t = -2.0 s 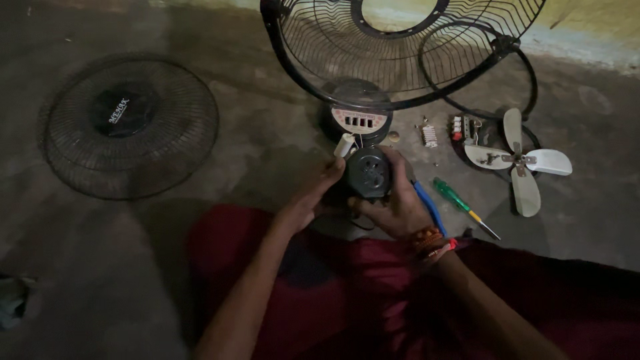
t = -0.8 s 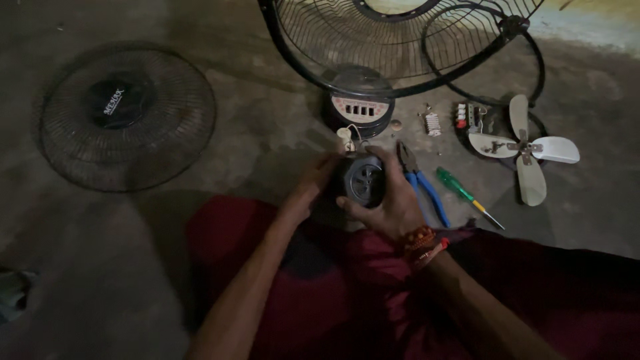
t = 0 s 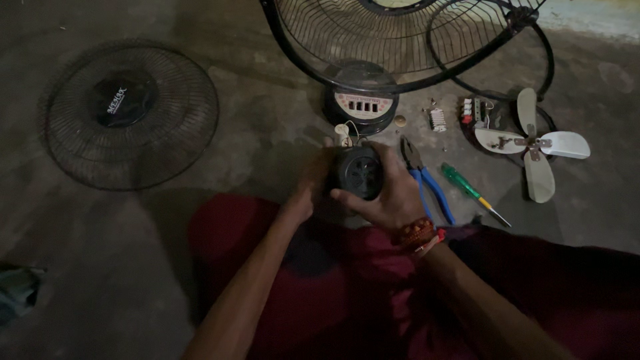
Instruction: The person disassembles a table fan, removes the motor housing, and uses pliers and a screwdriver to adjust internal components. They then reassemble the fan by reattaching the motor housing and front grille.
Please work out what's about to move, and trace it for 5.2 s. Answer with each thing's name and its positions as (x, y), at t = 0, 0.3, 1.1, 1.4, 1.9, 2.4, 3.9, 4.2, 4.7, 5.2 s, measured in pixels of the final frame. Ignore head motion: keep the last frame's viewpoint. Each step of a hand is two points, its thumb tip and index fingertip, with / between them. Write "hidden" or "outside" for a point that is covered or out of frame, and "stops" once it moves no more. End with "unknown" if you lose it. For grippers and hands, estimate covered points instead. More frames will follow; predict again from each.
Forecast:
black plastic motor housing: (357, 173) (356, 171) (360, 169) (358, 170) (359, 176) (349, 171) (356, 173) (380, 154) (377, 154) (360, 153)
left hand: (331, 145)/(348, 156) (332, 147)/(347, 152) (329, 150)/(344, 156) (331, 148)/(341, 154) (333, 147)/(340, 158) (325, 137)/(338, 155) (343, 136)/(346, 155) (326, 131)/(332, 142) (338, 148)/(340, 148) (319, 131)/(350, 130)
right hand: (337, 195)/(369, 145) (334, 193)/(367, 144) (335, 182)/(375, 143) (337, 191)/(374, 145) (339, 199)/(375, 145) (330, 199)/(368, 138) (332, 199)/(363, 142) (359, 161)/(404, 134) (355, 173)/(406, 137) (328, 182)/(381, 128)

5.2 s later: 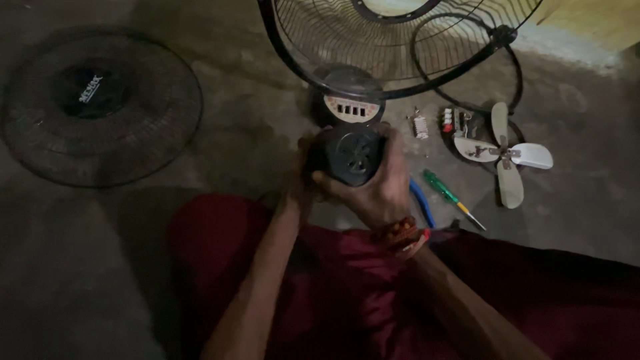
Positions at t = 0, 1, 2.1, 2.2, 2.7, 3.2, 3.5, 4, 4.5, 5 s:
black plastic motor housing: (348, 155) (344, 176) (349, 182) (348, 181) (349, 178) (350, 178) (349, 180) (351, 184) (355, 187) (358, 187)
left hand: (307, 133)/(336, 134) (316, 150)/(337, 144) (321, 145)/(346, 153) (319, 144)/(343, 152) (317, 142)/(348, 152) (314, 142)/(342, 151) (315, 141)/(346, 151) (315, 139)/(348, 150) stops
right hand: (320, 180)/(372, 131) (311, 205)/(363, 147) (320, 208)/(368, 155) (315, 207)/(366, 154) (316, 200)/(371, 150) (319, 200)/(376, 151) (321, 204)/(374, 155) (323, 208)/(379, 154) (326, 214)/(379, 159) (333, 212)/(386, 158)

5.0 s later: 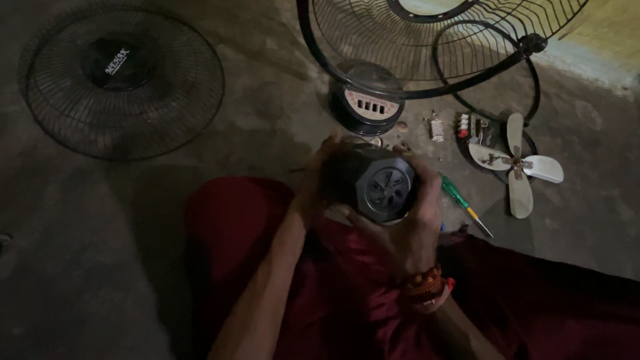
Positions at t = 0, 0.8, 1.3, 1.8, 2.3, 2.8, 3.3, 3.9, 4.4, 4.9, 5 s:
black plastic motor housing: (376, 184) (364, 215) (354, 240) (361, 203) (368, 188) (365, 176) (360, 178) stops
metal fan motor with capacitor: (348, 160) (358, 167) (360, 177) (355, 157) (354, 147) hidden hidden hidden hidden hidden hidden
left hand: (335, 133)/(364, 143) (336, 130)/(367, 141) (338, 137)/(367, 145) (333, 135)/(365, 141) (331, 129)/(363, 134) (332, 129)/(365, 140) (323, 134)/(362, 142) (319, 133)/(363, 143) (329, 137)/(366, 143) stops
right hand: (347, 207)/(409, 157) (330, 239)/(394, 221) (336, 263)/(372, 252) (333, 235)/(399, 186) (346, 216)/(399, 165) (343, 203)/(392, 144) (341, 208)/(391, 148) (336, 207)/(386, 148) (338, 209)/(391, 151) (338, 205)/(393, 153) (335, 204)/(393, 153)

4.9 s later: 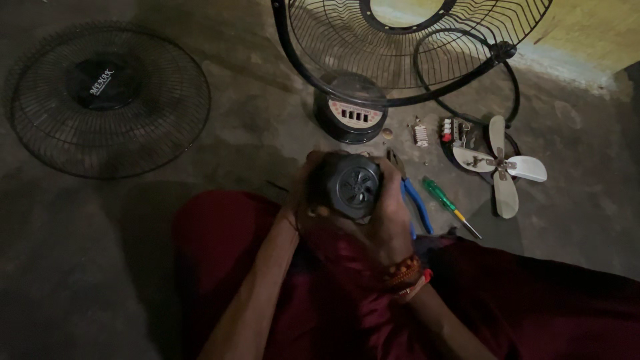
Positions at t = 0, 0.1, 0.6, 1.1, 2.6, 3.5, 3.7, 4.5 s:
black plastic motor housing: (347, 185) (347, 184) (349, 180) (345, 180) (343, 179) (341, 177) (342, 179) (367, 178)
right hand: (326, 211)/(377, 158) (324, 210)/(376, 158) (325, 208)/(376, 155) (322, 209)/(371, 151) (320, 208)/(365, 147) (321, 199)/(366, 145) (322, 198)/(368, 146) (343, 202)/(387, 141)

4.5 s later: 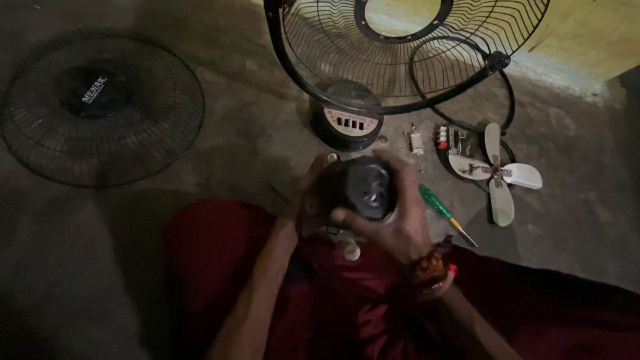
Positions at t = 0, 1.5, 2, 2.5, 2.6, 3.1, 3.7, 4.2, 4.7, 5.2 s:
black plastic motor housing: (360, 188) (327, 191) (318, 199) (315, 192) (316, 190) (317, 188) (319, 179) (317, 189) stops
left hand: (314, 154)/(353, 166) (306, 161)/(333, 164) (296, 168)/(318, 167) (288, 164)/(316, 162) (287, 164)/(315, 162) (283, 164)/(313, 158) (278, 161)/(310, 153) (283, 161)/(311, 156) (285, 161)/(307, 156) (281, 157)/(305, 153)
right hand: (335, 213)/(379, 151) (300, 228)/(330, 150) (288, 221)/(332, 159) (283, 218)/(330, 154) (282, 214)/(331, 151) (282, 209)/(335, 149) (279, 195)/(334, 147) (281, 208)/(340, 155) stops

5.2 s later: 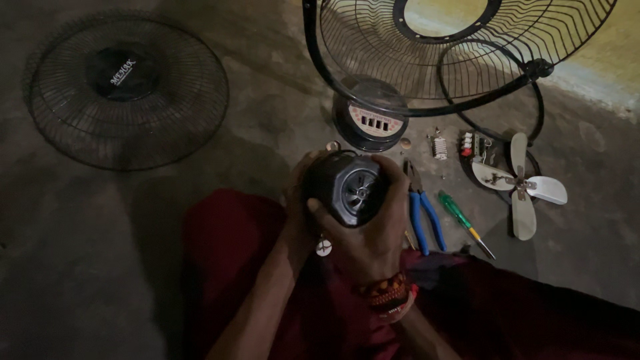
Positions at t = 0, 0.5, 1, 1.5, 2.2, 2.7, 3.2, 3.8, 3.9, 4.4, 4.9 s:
left hand: (308, 153)/(332, 150) (318, 150)/(345, 152) (319, 151)/(361, 162) (314, 147)/(354, 155) (312, 148)/(348, 152) (312, 151)/(344, 153) (321, 156)/(351, 161) (329, 156)/(353, 162) (328, 157)/(351, 161) (309, 156)/(352, 162) (297, 152)/(343, 151)
right hand: (314, 204)/(378, 155) (394, 149)/(362, 139) (333, 227)/(348, 159) (317, 219)/(357, 149) (307, 206)/(350, 144) (311, 206)/(357, 147) (319, 208)/(360, 151) (322, 218)/(355, 153) (323, 219)/(357, 153) (317, 206)/(365, 150) (307, 201)/(360, 149)

